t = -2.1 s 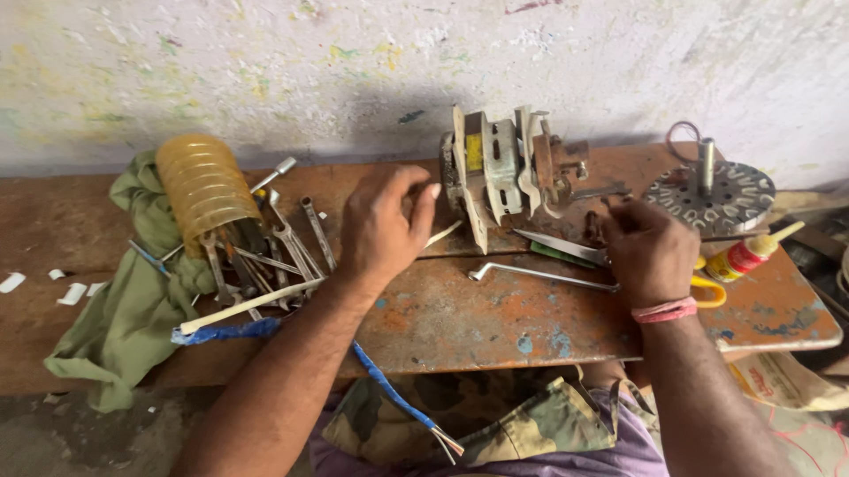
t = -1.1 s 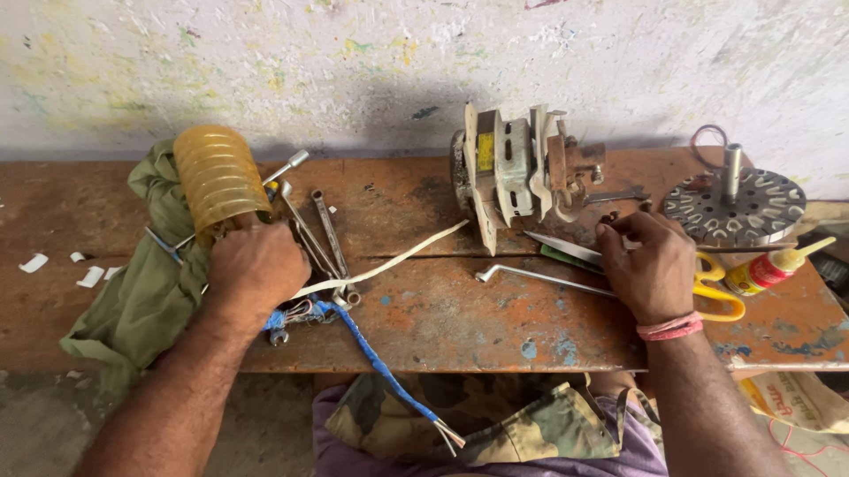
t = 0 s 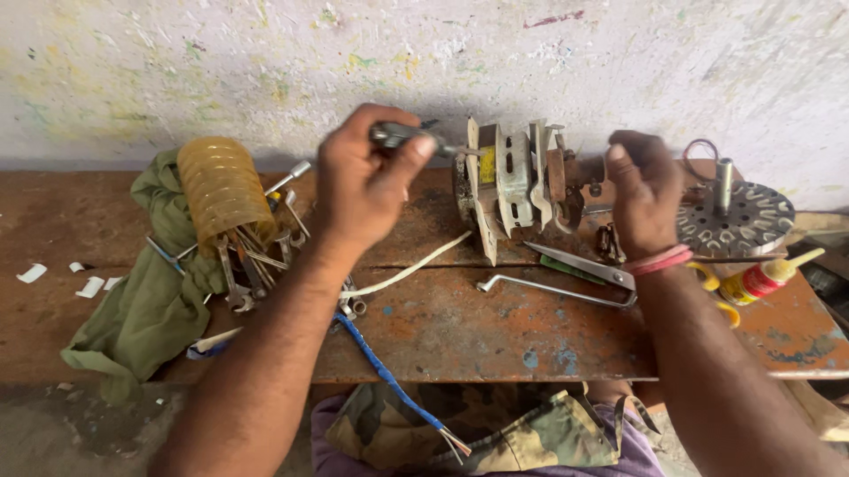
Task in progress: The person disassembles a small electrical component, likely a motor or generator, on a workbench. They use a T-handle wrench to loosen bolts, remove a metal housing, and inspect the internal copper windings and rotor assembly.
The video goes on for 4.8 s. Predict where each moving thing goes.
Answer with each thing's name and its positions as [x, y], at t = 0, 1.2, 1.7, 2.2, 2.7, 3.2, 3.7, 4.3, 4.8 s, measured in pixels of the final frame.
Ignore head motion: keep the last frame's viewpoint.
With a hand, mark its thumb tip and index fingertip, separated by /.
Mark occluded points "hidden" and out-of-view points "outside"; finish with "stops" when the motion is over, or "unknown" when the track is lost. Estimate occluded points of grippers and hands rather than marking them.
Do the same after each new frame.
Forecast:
metal electric motor: [512, 179] [509, 176] [511, 177] [512, 172] [510, 175] [522, 182] [532, 187] [538, 190] [523, 182]
dark motor end cover: [470, 187] [468, 189] [468, 186] [468, 180] [467, 182] [477, 187] [490, 197] [495, 198] [479, 191]
black-handled screwdriver: [418, 140] [454, 159] [449, 158] [416, 137] [404, 179] [395, 214] [387, 243] stops
left hand: [432, 141]/[425, 130] [457, 182]/[403, 176] [453, 182]/[409, 166] [411, 175]/[398, 184] [432, 182]/[403, 149] [471, 226]/[469, 137] [511, 255]/[477, 147] [509, 253]/[487, 155] [489, 239]/[468, 138]
right hand: [616, 149]/[613, 140] [575, 147]/[560, 143] [585, 152]/[564, 142] [584, 143]/[565, 145] [578, 152]/[565, 143] [591, 152]/[574, 148] [594, 147]/[584, 158] [598, 155]/[589, 162] [618, 191]/[619, 190]

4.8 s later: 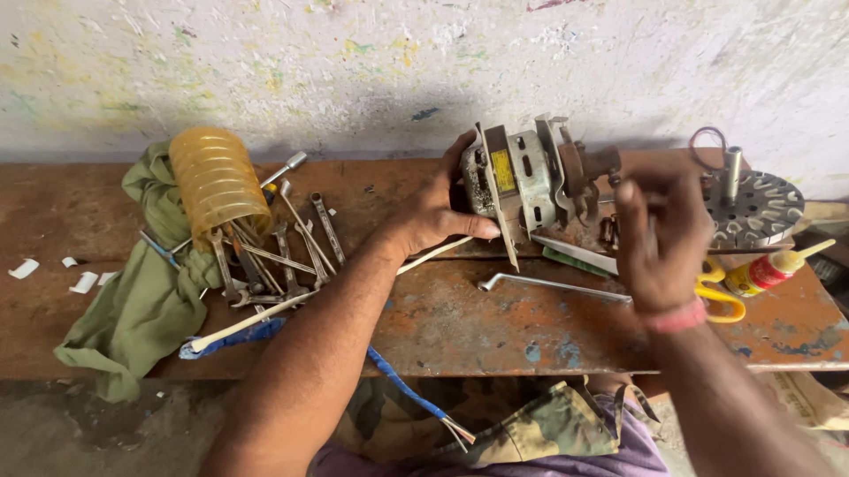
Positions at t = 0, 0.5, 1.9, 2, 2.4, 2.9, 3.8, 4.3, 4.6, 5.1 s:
T-handle socket wrench: [274, 177] [274, 177] [287, 167] [285, 169] [257, 128] [264, 113] [295, 161] [310, 207] [382, 257] [580, 218]
ribbed yellow plastic jar: [218, 184] [218, 184] [218, 184] [218, 184] [134, 175] [118, 193] [170, 199] stops
green cloth: [138, 291] [138, 291] [138, 291] [138, 291] [223, 214] [220, 216] [235, 159] stops
left hand: [492, 236]/[470, 131] [354, 202]/[345, 170] [270, 185]/[271, 179] [272, 182]/[271, 176] [258, 148]/[254, 123] [274, 119]/[271, 93] [331, 165]/[311, 174] [394, 316]/[360, 320] [459, 416]/[424, 413] [536, 414]/[556, 386]
right hand: [628, 187]/[628, 186] [586, 304]/[595, 296] [585, 297]/[592, 291] [583, 297]/[590, 291] [583, 298]/[592, 292] [581, 301]/[590, 292] [583, 299]/[592, 293] [587, 303]/[597, 295] [616, 298]/[598, 305] [581, 246]/[555, 263]

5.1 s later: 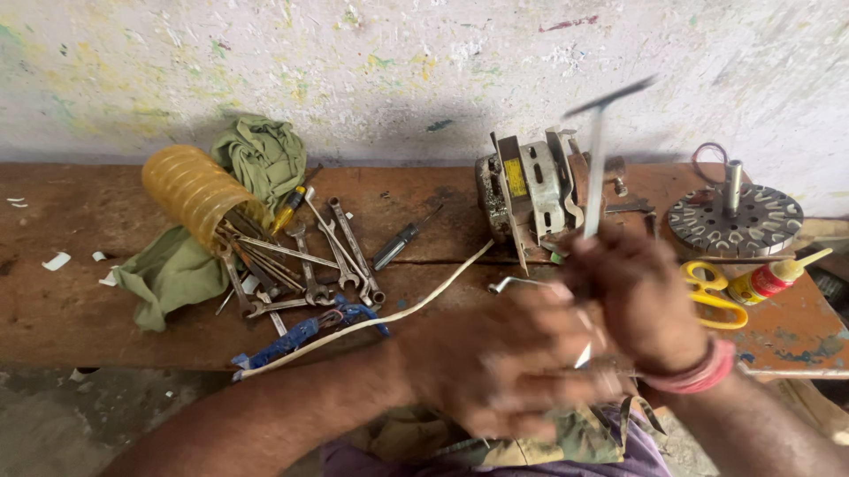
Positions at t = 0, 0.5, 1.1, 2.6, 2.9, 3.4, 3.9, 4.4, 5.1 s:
T-handle socket wrench: [592, 219] [654, 255] [612, 258] [615, 263] [628, 258] [583, 274] [659, 260] [673, 249] [664, 251]
left hand: [549, 397]/[568, 369] [525, 257]/[482, 139] [529, 241]/[495, 141] [527, 241]/[485, 138] [528, 241]/[488, 137] [526, 245]/[492, 140] [528, 243]/[493, 144] [527, 243]/[495, 148] [514, 256]/[489, 145]
right hand: [593, 246]/[567, 262] [614, 284]/[581, 276] [617, 323]/[622, 272] [621, 320]/[630, 275] [627, 313]/[626, 292] [587, 326]/[583, 282] [642, 308]/[653, 274] [652, 313]/[664, 280] [655, 296]/[667, 256]

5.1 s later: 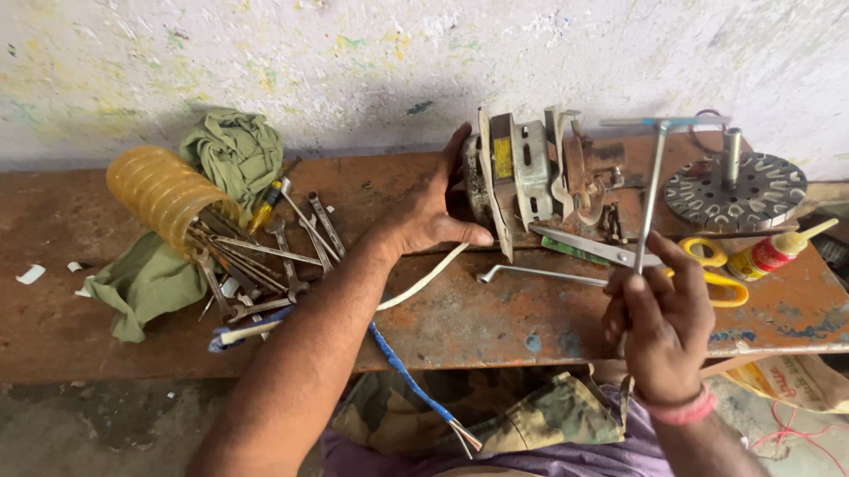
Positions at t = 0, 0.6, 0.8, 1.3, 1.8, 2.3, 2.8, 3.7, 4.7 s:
metal electric motor: [528, 170] [524, 169] [532, 170] [523, 158] stops
dark motor end cover: [483, 179] [474, 179] [482, 174] [474, 178] [469, 169] [464, 162] stops
T-handle socket wrench: [645, 232] [616, 178] [643, 157] [624, 116] [590, 121] [609, 176] [565, 226] [630, 209] [571, 223]
left hand: [490, 244]/[459, 127] [485, 237]/[467, 127] [486, 225]/[469, 135] [457, 162]/[477, 181] [472, 156]/[471, 146] [464, 147]/[470, 161] [475, 163]/[453, 138] [478, 186]/[443, 115] [472, 187]/[443, 113]
right hand: [636, 280]/[647, 237] [568, 216]/[611, 176] [580, 196]/[606, 173] [603, 130]/[589, 141] [583, 142]/[577, 157] [602, 224]/[593, 205] [568, 267]/[575, 218] [621, 250]/[627, 222] [581, 269]/[576, 239]

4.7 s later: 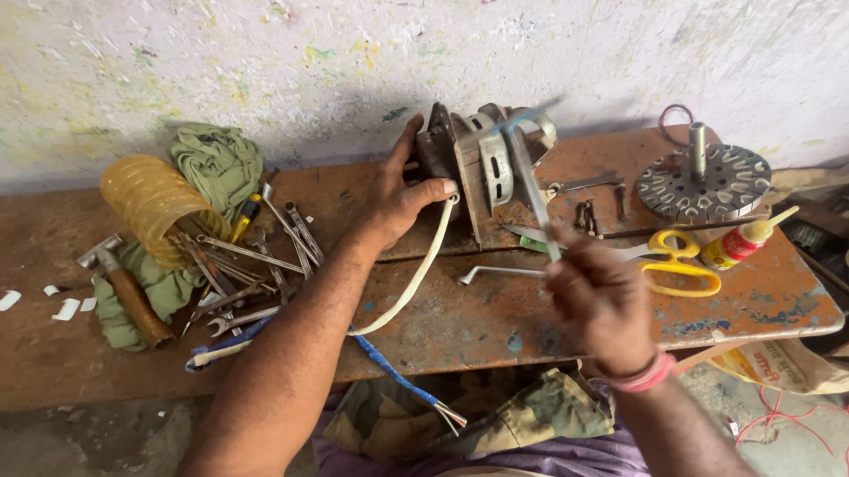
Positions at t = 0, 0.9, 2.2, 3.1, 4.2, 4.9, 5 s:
T-handle socket wrench: [544, 223] [576, 215] [623, 268] stops
left hand: [447, 192]/[418, 121] [450, 193]/[423, 122] [448, 183]/[414, 129] [454, 184]/[431, 129] [451, 190]/[428, 138] [458, 193]/[429, 141] [458, 197]/[434, 140]
right hand: [556, 268]/[549, 238] [574, 249]/[579, 247] [547, 164]/[555, 104] [505, 150]/[503, 111] [507, 149]/[507, 116] [511, 151]/[505, 114] [511, 156]/[505, 118]

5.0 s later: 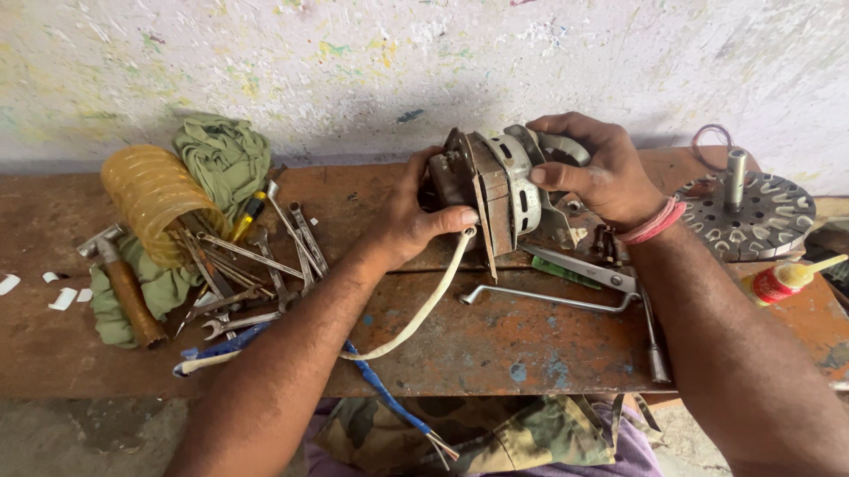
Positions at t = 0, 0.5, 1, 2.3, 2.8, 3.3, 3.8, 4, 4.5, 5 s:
metal electric motor: [516, 186] [516, 186] [516, 186] [517, 182] [514, 185] [507, 196] [501, 207] [501, 207] [500, 197] [500, 197]
dark motor end cover: [459, 188] [459, 188] [456, 191] [434, 186] [426, 199] [417, 218] [411, 238] stops
white cable with blue taped end: [375, 352] [375, 352] [375, 352] [375, 352] [375, 352] [389, 316] [359, 361] [333, 371] [432, 363] [496, 410]
left hand: [471, 219]/[451, 151] [469, 218]/[446, 157] [467, 221]/[448, 157] [445, 216]/[422, 157] [437, 227]/[403, 184] [409, 327]/[414, 289] [386, 392]/[386, 314] [332, 395]/[341, 353] [402, 403]/[414, 364] outside
right hand: [533, 176]/[529, 133] [532, 174]/[530, 131] [531, 174]/[530, 132] [537, 173]/[538, 131] [535, 179]/[536, 136] [547, 181]/[568, 119] [499, 230]/[506, 194] [496, 231]/[503, 192] [444, 322]/[434, 294] [492, 305]/[478, 288]

